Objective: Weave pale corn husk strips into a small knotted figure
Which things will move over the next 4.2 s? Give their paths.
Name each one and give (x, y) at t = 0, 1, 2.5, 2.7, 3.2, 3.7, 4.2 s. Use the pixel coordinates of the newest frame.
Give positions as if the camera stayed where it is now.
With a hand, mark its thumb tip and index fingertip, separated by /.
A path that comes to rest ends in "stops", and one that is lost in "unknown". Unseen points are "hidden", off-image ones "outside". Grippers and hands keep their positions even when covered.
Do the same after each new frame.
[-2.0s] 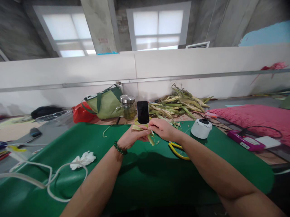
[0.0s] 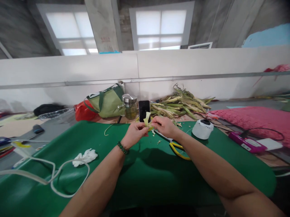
left hand: (150, 129)/(148, 132) (147, 125)/(146, 130) (149, 125)/(145, 132) (148, 125)/(142, 133) (151, 122)/(149, 132) (152, 125)/(147, 132) (151, 122)/(149, 126)
right hand: (152, 124)/(153, 126) (149, 125)/(152, 128) (151, 128)/(157, 134) (152, 127)/(157, 134) (151, 128)/(156, 134) (151, 125)/(156, 132) (149, 131)/(153, 133)

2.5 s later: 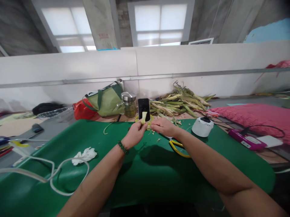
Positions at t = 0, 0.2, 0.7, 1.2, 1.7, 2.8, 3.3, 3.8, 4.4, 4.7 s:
left hand: (148, 123)/(144, 130) (148, 123)/(141, 131) (150, 120)/(148, 131) (151, 123)/(146, 130) (150, 120)/(148, 125) (150, 122)/(148, 125) (151, 125)/(148, 129) (148, 120)/(149, 125) (149, 126)/(146, 132) (150, 125)/(145, 132)
right hand: (151, 126)/(156, 132) (151, 125)/(156, 132) (150, 127)/(156, 133) (151, 124)/(156, 130) (149, 129)/(152, 131) (149, 123)/(147, 128) (149, 127)/(152, 132) (147, 127)/(154, 131) (150, 130)/(156, 135) (151, 130)/(159, 134)

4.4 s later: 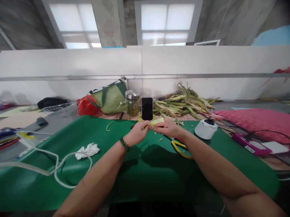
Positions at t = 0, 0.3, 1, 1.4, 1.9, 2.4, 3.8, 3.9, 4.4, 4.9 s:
pale corn husk strip figure: (152, 124) (152, 122) (153, 126) (152, 126) (149, 122) (149, 126) (144, 118) (144, 118) (149, 118) (150, 120)
left hand: (152, 126)/(149, 131) (154, 124)/(148, 131) (158, 127)/(158, 133) (156, 127)/(156, 131) (156, 124)/(149, 129) (156, 131)/(152, 134) (151, 117)/(150, 114) (151, 117)/(150, 115) (155, 120)/(155, 120) (150, 114)/(156, 123)
right hand: (154, 129)/(159, 134) (155, 129)/(162, 133) (156, 118)/(163, 127) (157, 118)/(164, 127) (150, 127)/(155, 134) (151, 127)/(158, 133) (145, 125)/(147, 131) (145, 127)/(147, 133) (149, 121)/(151, 117) (153, 120)/(151, 123)

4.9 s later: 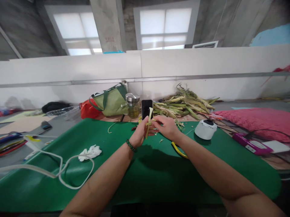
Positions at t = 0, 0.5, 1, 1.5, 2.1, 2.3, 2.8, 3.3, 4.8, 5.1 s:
pale corn husk strip figure: (150, 121) (152, 123) (151, 125) (147, 123) (148, 126) (147, 127) (149, 125) (148, 129) (150, 126) (150, 127)
left hand: (150, 116)/(156, 125) (157, 125)/(153, 132) (153, 128)/(154, 132) (153, 123)/(149, 128) (155, 132)/(152, 135) (155, 133)/(152, 135) (156, 130)/(153, 135) (154, 135)/(152, 137) (157, 131)/(152, 136) (156, 132)/(151, 135)
right hand: (152, 121)/(151, 124) (154, 123)/(155, 126) (157, 123)/(160, 127) (149, 127)/(154, 132) (154, 130)/(161, 135) (154, 129)/(162, 136) (150, 130)/(157, 136) (152, 132)/(158, 137) (153, 124)/(156, 128) (154, 124)/(158, 128)

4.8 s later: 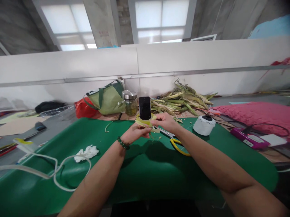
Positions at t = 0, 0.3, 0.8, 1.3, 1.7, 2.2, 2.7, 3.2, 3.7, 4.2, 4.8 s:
pale corn husk strip figure: (147, 124) (147, 125) (146, 124) (147, 125) (147, 125) (146, 124) (146, 125) (145, 124) (150, 122) (147, 118) (147, 118)
left hand: (155, 129)/(150, 134) (154, 130)/(149, 134) (152, 127)/(148, 133) (151, 129)/(147, 134) (151, 129)/(149, 131) (152, 126)/(149, 130) (151, 129)/(149, 132) (151, 130)/(149, 133) (144, 117)/(149, 123) (146, 118)/(148, 117) (145, 117)/(149, 121)
right hand: (150, 122)/(154, 126) (151, 122)/(156, 126) (146, 122)/(149, 126) (147, 120)/(153, 126) (147, 120)/(154, 126) (148, 125)/(152, 127) (149, 124)/(154, 128) (147, 126)/(148, 123) (150, 119)/(155, 121) (147, 120)/(148, 121) (147, 119)/(145, 121)

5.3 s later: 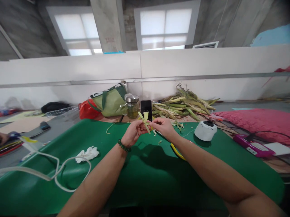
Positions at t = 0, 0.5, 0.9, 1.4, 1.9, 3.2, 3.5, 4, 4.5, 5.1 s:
pale corn husk strip figure: (146, 122) (147, 123) (148, 123) (154, 132) (149, 129) (148, 123) (148, 122) (147, 120) (149, 121) (149, 122)
left hand: (145, 119)/(150, 123) (152, 123)/(152, 126) (150, 123)/(150, 129) (157, 136)/(157, 132) (154, 131)/(153, 132) (151, 123)/(153, 126) (151, 123)/(151, 129) (151, 122)/(152, 124) (148, 120)/(152, 124) (151, 125)/(151, 125)
right hand: (149, 123)/(151, 127) (151, 124)/(154, 127) (158, 118)/(157, 117) (153, 123)/(158, 126) (148, 128)/(148, 131) (151, 126)/(146, 130) (153, 127)/(148, 131) (147, 130)/(148, 133) (147, 124)/(151, 126) (155, 115)/(155, 118)

